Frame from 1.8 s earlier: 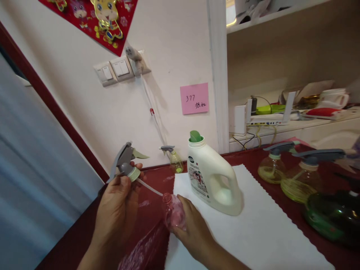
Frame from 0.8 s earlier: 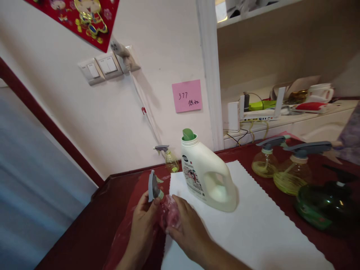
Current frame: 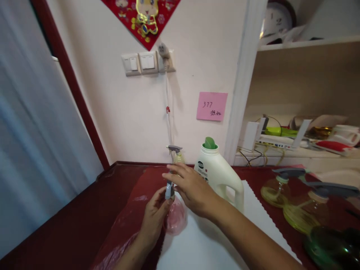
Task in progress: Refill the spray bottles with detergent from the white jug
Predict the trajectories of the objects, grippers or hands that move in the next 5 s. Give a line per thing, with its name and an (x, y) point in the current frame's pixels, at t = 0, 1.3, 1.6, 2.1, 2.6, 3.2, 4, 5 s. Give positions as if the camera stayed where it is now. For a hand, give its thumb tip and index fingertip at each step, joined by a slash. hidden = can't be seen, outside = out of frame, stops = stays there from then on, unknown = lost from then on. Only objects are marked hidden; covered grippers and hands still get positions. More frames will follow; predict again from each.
pink translucent spray bottle: (175, 216) (171, 223) (168, 223) (168, 223) (170, 223) (169, 223) (169, 221) (172, 223)
left hand: (172, 196)/(172, 187) (177, 203)/(168, 195) (170, 200)/(172, 196) (173, 200)/(172, 194) (175, 201)/(170, 194) (178, 201)/(172, 195) (173, 202)/(173, 195) (175, 201)/(169, 191)
right hand: (178, 187)/(163, 176) (169, 192)/(166, 193) (169, 192)/(166, 193) (170, 192)/(166, 193) (170, 193)/(165, 193) (170, 193)/(165, 194) (169, 193)/(168, 194) (166, 193)/(166, 189)

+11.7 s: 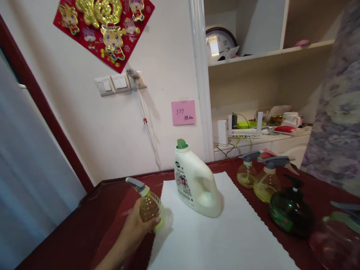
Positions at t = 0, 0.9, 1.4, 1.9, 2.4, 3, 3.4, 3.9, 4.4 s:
yellow ribbed spray bottle: (151, 211) (166, 230) (168, 228) (166, 227) (166, 228) (167, 227) (168, 228) (170, 229) (161, 226)
gray spray head with pale yellow trigger: (137, 185) (156, 203) (155, 203) (113, 184) (131, 188) (139, 215) (137, 220) stops
white detergent jug with green spout: (196, 182) (196, 182) (196, 182) (196, 182) (196, 182) (196, 182) (196, 182) (193, 187) (205, 197)
left hand: (161, 215)/(153, 199) (174, 248)/(167, 212) (162, 215)/(163, 201) (124, 186)/(128, 178) (134, 201)/(135, 198) (139, 220)/(142, 209) (176, 243)/(162, 204) (172, 245)/(165, 213) (166, 240)/(158, 213)

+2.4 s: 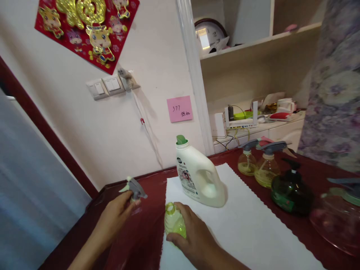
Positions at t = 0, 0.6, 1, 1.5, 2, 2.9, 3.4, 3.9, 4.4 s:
gray spray head with pale yellow trigger: (135, 188) (147, 213) (145, 218) stops
white detergent jug with green spout: (199, 175) (199, 175) (199, 175) (197, 181) (209, 188) (210, 179) stops
left hand: (140, 200)/(141, 197) (146, 218)/(149, 208) (185, 235)/(168, 200) (182, 237)/(171, 208) (175, 233)/(164, 209) (177, 235)/(165, 211) stops
right hand: (171, 238)/(173, 205) (172, 239)/(175, 204) (204, 174)/(213, 158) (196, 165)/(204, 157) (202, 176)/(206, 160) (198, 201)/(191, 182) (197, 200)/(189, 183) (197, 199)/(189, 184) (196, 197)/(188, 185)

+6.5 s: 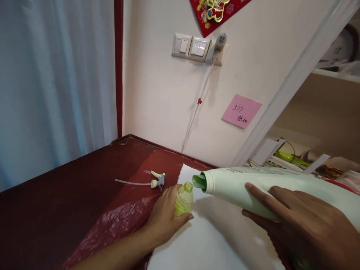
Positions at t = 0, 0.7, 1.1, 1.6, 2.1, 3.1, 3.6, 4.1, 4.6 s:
white detergent jug with green spout: (274, 197) (275, 197) (275, 197) (276, 197) (276, 197) (276, 198) (275, 198) (275, 198) (266, 199)
right hand: (262, 205)/(250, 188) (264, 208)/(252, 188) (266, 209)/(252, 188) (268, 208)/(254, 188) (265, 208)/(252, 188) (267, 207)/(253, 189) (263, 207)/(250, 188) (264, 207)/(251, 188) (250, 206)/(249, 186)

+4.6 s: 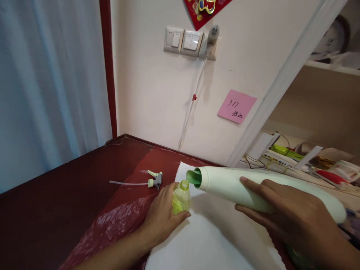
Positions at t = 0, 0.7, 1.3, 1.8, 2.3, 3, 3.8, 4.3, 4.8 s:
yellow ribbed spray bottle: (181, 198) (178, 198) (176, 194) (177, 192) (189, 200) (197, 208) stops
gray spray head with pale yellow trigger: (156, 179) (156, 179) (156, 179) (156, 179) (156, 179) (156, 179) (180, 155) (207, 127) (200, 169)
white detergent jug with green spout: (262, 194) (226, 172) (222, 169) (235, 174) stops
left hand: (186, 212)/(180, 185) (182, 207)/(176, 182) (184, 201)/(174, 178) (185, 201)/(176, 176) (198, 205)/(186, 181) (182, 198)/(181, 176) unknown
right hand: (245, 201)/(244, 181) (240, 165)/(244, 163) (236, 169)/(244, 161) (203, 215)/(206, 201) (213, 212)/(211, 200) (198, 221)/(203, 194) stops

